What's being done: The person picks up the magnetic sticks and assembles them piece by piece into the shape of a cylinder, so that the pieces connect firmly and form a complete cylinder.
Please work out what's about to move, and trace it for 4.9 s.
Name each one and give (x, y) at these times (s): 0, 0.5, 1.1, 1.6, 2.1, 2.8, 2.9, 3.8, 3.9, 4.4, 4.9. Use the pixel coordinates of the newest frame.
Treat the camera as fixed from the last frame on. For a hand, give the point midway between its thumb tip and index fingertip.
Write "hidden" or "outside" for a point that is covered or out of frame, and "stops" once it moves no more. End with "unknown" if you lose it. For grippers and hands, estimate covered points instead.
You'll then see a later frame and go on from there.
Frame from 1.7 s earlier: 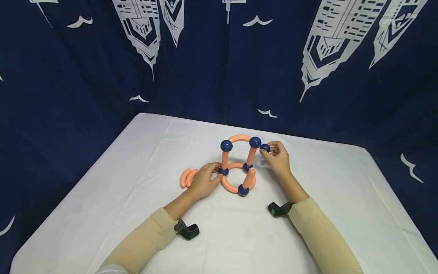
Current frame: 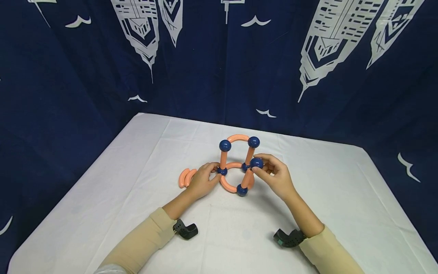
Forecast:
blue magnetic ball: (257, 164) (249, 166) (247, 167) (248, 168) (248, 168) (242, 171) stops
right hand: (259, 164) (251, 167) (248, 174) (249, 187) (252, 189) (248, 194) (248, 194) (240, 194) stops

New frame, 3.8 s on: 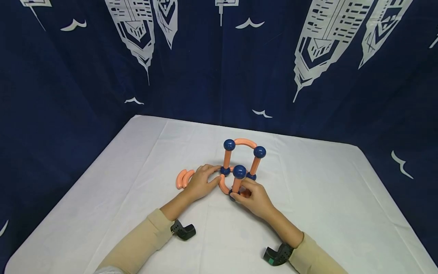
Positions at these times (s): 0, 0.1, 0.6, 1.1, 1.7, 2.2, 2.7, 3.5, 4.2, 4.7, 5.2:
curved peach magnetic stick: (186, 178) (186, 178) (186, 178) (186, 178) (189, 176) (192, 174) (194, 176) (199, 178) (215, 165) (223, 157) (225, 157)
left hand: (226, 172) (226, 172) (226, 172) (224, 171) (208, 168) (198, 172) (197, 178) (207, 174) (224, 161) (231, 153) (233, 152)

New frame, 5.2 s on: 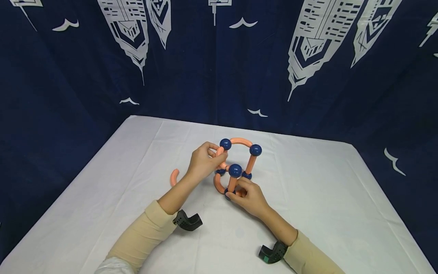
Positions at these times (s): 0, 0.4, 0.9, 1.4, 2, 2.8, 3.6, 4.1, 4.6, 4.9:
blue magnetic ball: (235, 170) (234, 170) (233, 170) (234, 169) (234, 170) (230, 170) (222, 158) (217, 153) (217, 151) (220, 149)
curved peach magnetic stick: (220, 157) (221, 158) (221, 157) (221, 158) (221, 157) (222, 155) (225, 144) (226, 141) (231, 143) (235, 144)
left hand: (228, 151) (228, 152) (228, 152) (222, 154) (232, 187) (236, 191) (227, 180) (220, 175) stops
right hand: (233, 193) (233, 192) (233, 192) (239, 191) (257, 175) (253, 178) (252, 181) (247, 186) (243, 192) (241, 196)

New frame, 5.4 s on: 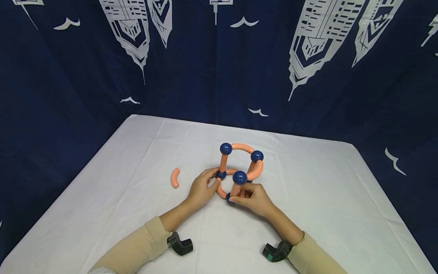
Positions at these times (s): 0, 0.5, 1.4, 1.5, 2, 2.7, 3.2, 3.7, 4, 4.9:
left hand: (225, 173) (225, 174) (225, 174) (225, 174) (226, 173) (229, 168) (228, 169) (204, 172) (186, 167) (186, 168)
right hand: (239, 198) (238, 198) (252, 189) (255, 186) (252, 178) stops

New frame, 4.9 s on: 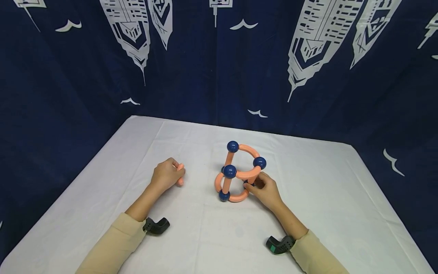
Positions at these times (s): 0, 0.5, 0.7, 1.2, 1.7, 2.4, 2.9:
curved peach magnetic stick: (179, 174) (190, 168) (195, 167) (207, 162) (215, 159) (221, 158) (221, 157)
left hand: (186, 169) (199, 163) (204, 162) (216, 157) (224, 154) (230, 153) (231, 153)

